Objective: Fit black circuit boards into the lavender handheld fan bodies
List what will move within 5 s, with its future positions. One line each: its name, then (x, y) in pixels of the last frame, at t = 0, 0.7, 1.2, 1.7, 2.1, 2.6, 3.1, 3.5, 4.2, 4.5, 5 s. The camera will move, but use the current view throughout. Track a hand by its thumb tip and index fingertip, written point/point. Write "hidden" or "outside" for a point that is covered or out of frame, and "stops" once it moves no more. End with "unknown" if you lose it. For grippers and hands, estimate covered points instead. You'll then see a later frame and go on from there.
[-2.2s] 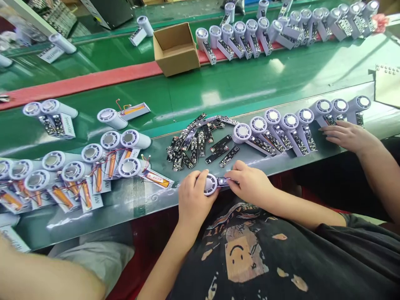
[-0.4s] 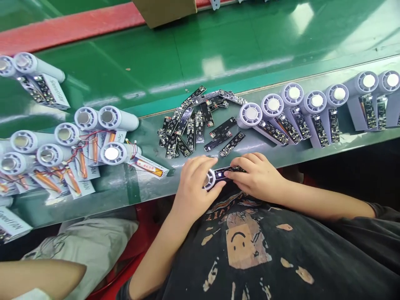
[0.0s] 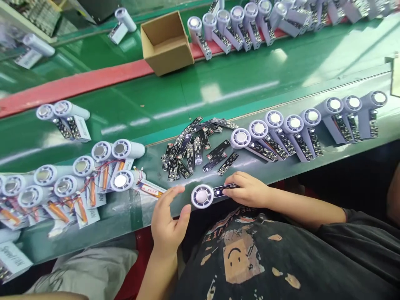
lavender handheld fan with black circuit board: (210, 195) (249, 161) (236, 159) stops
lavender handheld fan body with orange battery: (132, 182) (132, 182) (132, 182) (132, 182) (133, 183) (141, 185) (168, 194) (172, 194) (172, 194) (173, 193) (176, 186)
black circuit board: (214, 162) (214, 162) (214, 162) (214, 162) (214, 162) (214, 162) (206, 194) (187, 226) (183, 222) (169, 219) (152, 240)
left hand: (184, 204)/(179, 189) (219, 172)/(221, 161) (213, 179)/(212, 167) (112, 165)/(118, 155) (155, 192)/(153, 202) (150, 196)/(151, 193) (181, 205)/(184, 206) (176, 230)/(181, 225) (184, 229)/(179, 220) (163, 227)/(166, 210) (135, 243)/(153, 231)
right hand: (230, 193)/(223, 194) (262, 174)/(255, 170) (251, 170)/(244, 167) (249, 186)/(246, 190) (225, 193)/(217, 192) (219, 180)/(211, 175) (215, 203)/(203, 190) (198, 227)/(187, 225) (188, 223)/(185, 214) (198, 203)/(187, 194) (197, 194)/(188, 181)

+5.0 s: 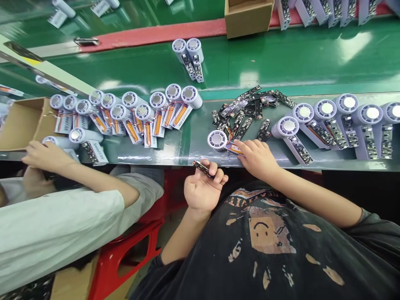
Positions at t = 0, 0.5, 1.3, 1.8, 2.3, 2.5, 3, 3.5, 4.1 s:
lavender handheld fan body with orange battery: (224, 142) (244, 148) (230, 150) stops
black circuit board: (207, 172) (195, 178) (239, 169) (243, 169) (235, 165) (235, 162) (232, 160) (234, 161) (225, 162)
black circuit board: (263, 129) (263, 129) (263, 129) (265, 129) (268, 128) (269, 143) (260, 155) (249, 159) (230, 161)
black circuit board with silver components: hidden hidden hidden (257, 147) (262, 160) (262, 160) hidden hidden (260, 152)
left hand: (201, 166)/(211, 164) (184, 164)/(199, 162) (230, 170)/(239, 166) (242, 167)/(241, 161) (237, 164)/(238, 153) (237, 163)/(239, 150) (226, 157)/(238, 147) (234, 160)/(239, 147) (232, 162)/(225, 149)
right hand: (240, 155)/(234, 142) (255, 161)/(250, 146) (247, 162)/(241, 149) (262, 139)/(255, 140) (274, 133)/(268, 125) (278, 134)/(273, 124) (263, 146)/(258, 135) (252, 152)/(246, 141) (269, 156)/(259, 152)

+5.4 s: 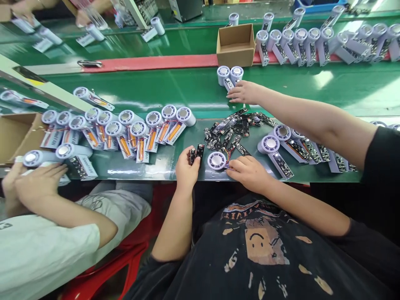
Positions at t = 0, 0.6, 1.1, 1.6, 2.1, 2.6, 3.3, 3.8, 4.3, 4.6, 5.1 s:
black circuit board: (199, 153) (210, 164) (222, 176) (216, 176) (217, 176) (218, 175) (220, 181) (220, 176) stops
black circuit board: (192, 156) (205, 156) stops

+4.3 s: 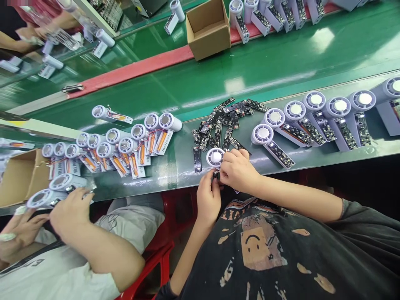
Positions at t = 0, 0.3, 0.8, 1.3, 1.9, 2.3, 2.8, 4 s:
left hand: (214, 179)/(215, 170) (214, 178)/(217, 170) (216, 179)/(218, 169) (215, 177)/(213, 170) (215, 178)/(213, 169) (220, 179)/(219, 178) (215, 176)/(218, 179) (220, 177)/(217, 171)
right hand: (222, 168)/(224, 172) (221, 168)/(224, 172) (219, 169)/(223, 173) (241, 162)/(236, 158) (225, 170)/(222, 171) (222, 174)/(219, 176) (220, 178)/(217, 176) (221, 169)/(225, 173)

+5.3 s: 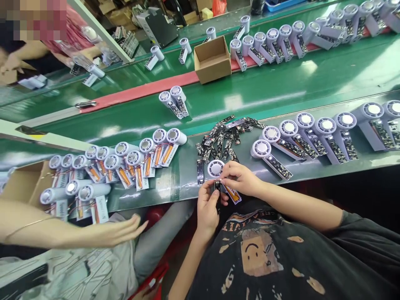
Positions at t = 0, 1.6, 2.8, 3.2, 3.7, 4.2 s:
black circuit board: (217, 196) (215, 196) (235, 185) (235, 182) (235, 182) (238, 176)
left hand: (217, 188)/(213, 181) (214, 193)/(216, 180) (220, 183)/(219, 181) (219, 183)/(220, 182) (218, 177)/(224, 158) (220, 175)/(211, 160)
right hand: (220, 180)/(219, 180) (223, 189)/(227, 184) (231, 184)/(234, 186) (231, 182)/(236, 184) (230, 183)/(235, 184) (238, 179)/(232, 172)

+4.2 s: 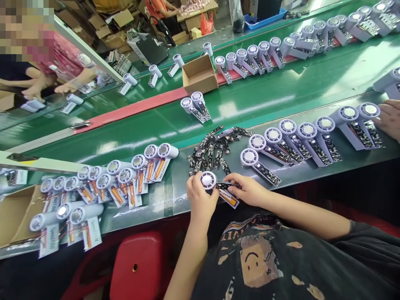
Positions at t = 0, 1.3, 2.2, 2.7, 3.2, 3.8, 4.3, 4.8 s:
lavender handheld fan body with orange battery: (213, 185) (220, 189) (213, 192) (215, 191) (215, 191) (221, 189) (222, 191) (216, 190)
left hand: (212, 185)/(202, 171) (219, 190)/(222, 188) (220, 191)/(220, 186) (219, 192)/(220, 186) (222, 190)/(221, 186) (225, 190)/(223, 186) (227, 189)/(226, 186) (221, 190)/(221, 180)
right hand: (229, 188)/(223, 182) (238, 197)/(233, 187) (230, 192)/(224, 184) (231, 193)/(226, 184) (228, 191)/(223, 183) (242, 190)/(238, 181) (239, 191)/(237, 186) (237, 193)/(230, 184)

